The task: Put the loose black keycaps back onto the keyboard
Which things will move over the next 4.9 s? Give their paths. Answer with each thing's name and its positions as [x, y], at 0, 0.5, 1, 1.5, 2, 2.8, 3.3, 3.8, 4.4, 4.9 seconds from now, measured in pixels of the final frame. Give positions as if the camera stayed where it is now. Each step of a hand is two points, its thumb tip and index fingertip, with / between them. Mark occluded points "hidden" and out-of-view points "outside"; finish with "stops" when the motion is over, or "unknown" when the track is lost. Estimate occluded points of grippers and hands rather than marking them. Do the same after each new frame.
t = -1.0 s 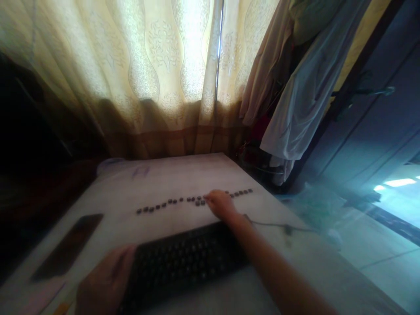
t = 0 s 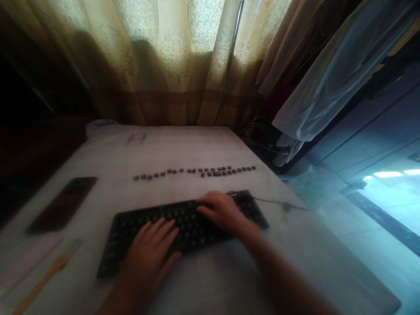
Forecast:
small black keycap: [197, 204] [188, 209] stops
small black keycap: [202, 175] [202, 175] [202, 175] [202, 175] [202, 175] [202, 175] [203, 175] [200, 204] [194, 208] [194, 209]
left hand: [176, 251]/[179, 230] [176, 251]/[179, 231] [184, 241]/[183, 219] [189, 236]/[186, 213] [189, 234]/[187, 214] [184, 233]/[186, 213] [184, 232]/[185, 213] [186, 232]/[186, 214] [189, 233]/[190, 215] [193, 234]/[192, 213]
right hand: [199, 208]/[196, 204] [191, 214]/[186, 210] [190, 212]/[186, 211] [196, 212]/[188, 210] [206, 202]/[198, 203] [203, 174]/[203, 174] [204, 174]/[203, 175] [201, 208]/[198, 205] [196, 210]/[192, 207] [195, 210]/[191, 207]

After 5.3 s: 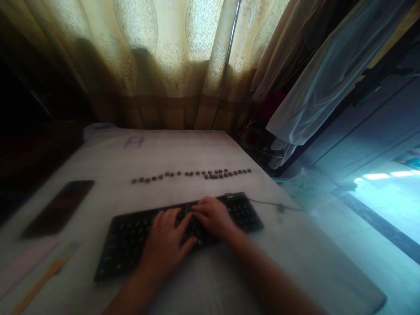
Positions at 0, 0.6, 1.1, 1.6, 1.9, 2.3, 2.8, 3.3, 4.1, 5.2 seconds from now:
small black keycap: [207, 177] [207, 177] [207, 177] [207, 177] [207, 177] [207, 177] [207, 178] [206, 178] [200, 207] [199, 208]
left hand: [191, 236]/[190, 216] [191, 236]/[190, 215] [191, 236]/[190, 216] [191, 236]/[189, 215] [189, 235]/[188, 217] [188, 235]/[188, 217] [189, 235]/[188, 216] [187, 235]/[189, 227] [189, 250]/[188, 229] [188, 248]/[188, 228]
right hand: [194, 213]/[190, 210] [194, 213]/[190, 210] [194, 214]/[190, 212] [204, 198]/[200, 204] [213, 188]/[209, 189] [210, 177]/[207, 175] [207, 177]/[207, 178] [206, 178]/[206, 179] [201, 211]/[196, 206] [202, 211]/[197, 208]

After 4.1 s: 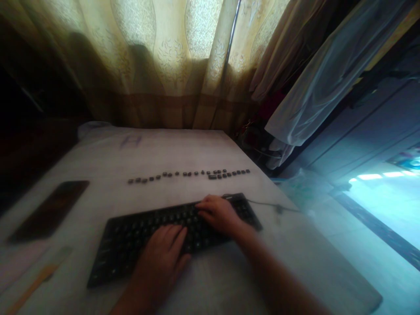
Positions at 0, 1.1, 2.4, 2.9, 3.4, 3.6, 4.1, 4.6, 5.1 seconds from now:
left hand: [187, 252]/[186, 231] [186, 251]/[186, 230] [187, 250]/[187, 230] [186, 250]/[187, 230] [192, 245]/[192, 224] [199, 234]/[197, 216] stops

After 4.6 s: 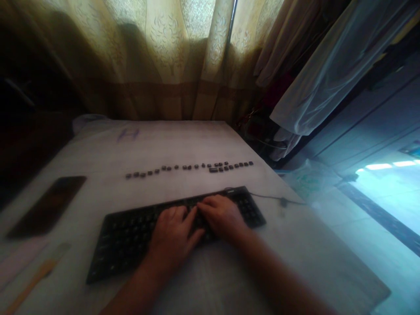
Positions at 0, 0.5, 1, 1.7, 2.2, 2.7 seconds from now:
left hand: [198, 227]/[195, 209] [197, 227]/[195, 209] [196, 226]/[195, 210] [167, 247]/[171, 228] [170, 247]/[170, 223] [170, 245]/[169, 223]
right hand: [202, 209]/[197, 206] [201, 210]/[196, 206] [214, 198]/[206, 197] [227, 202]/[219, 200] [226, 204]/[218, 203] [234, 198]/[226, 196]

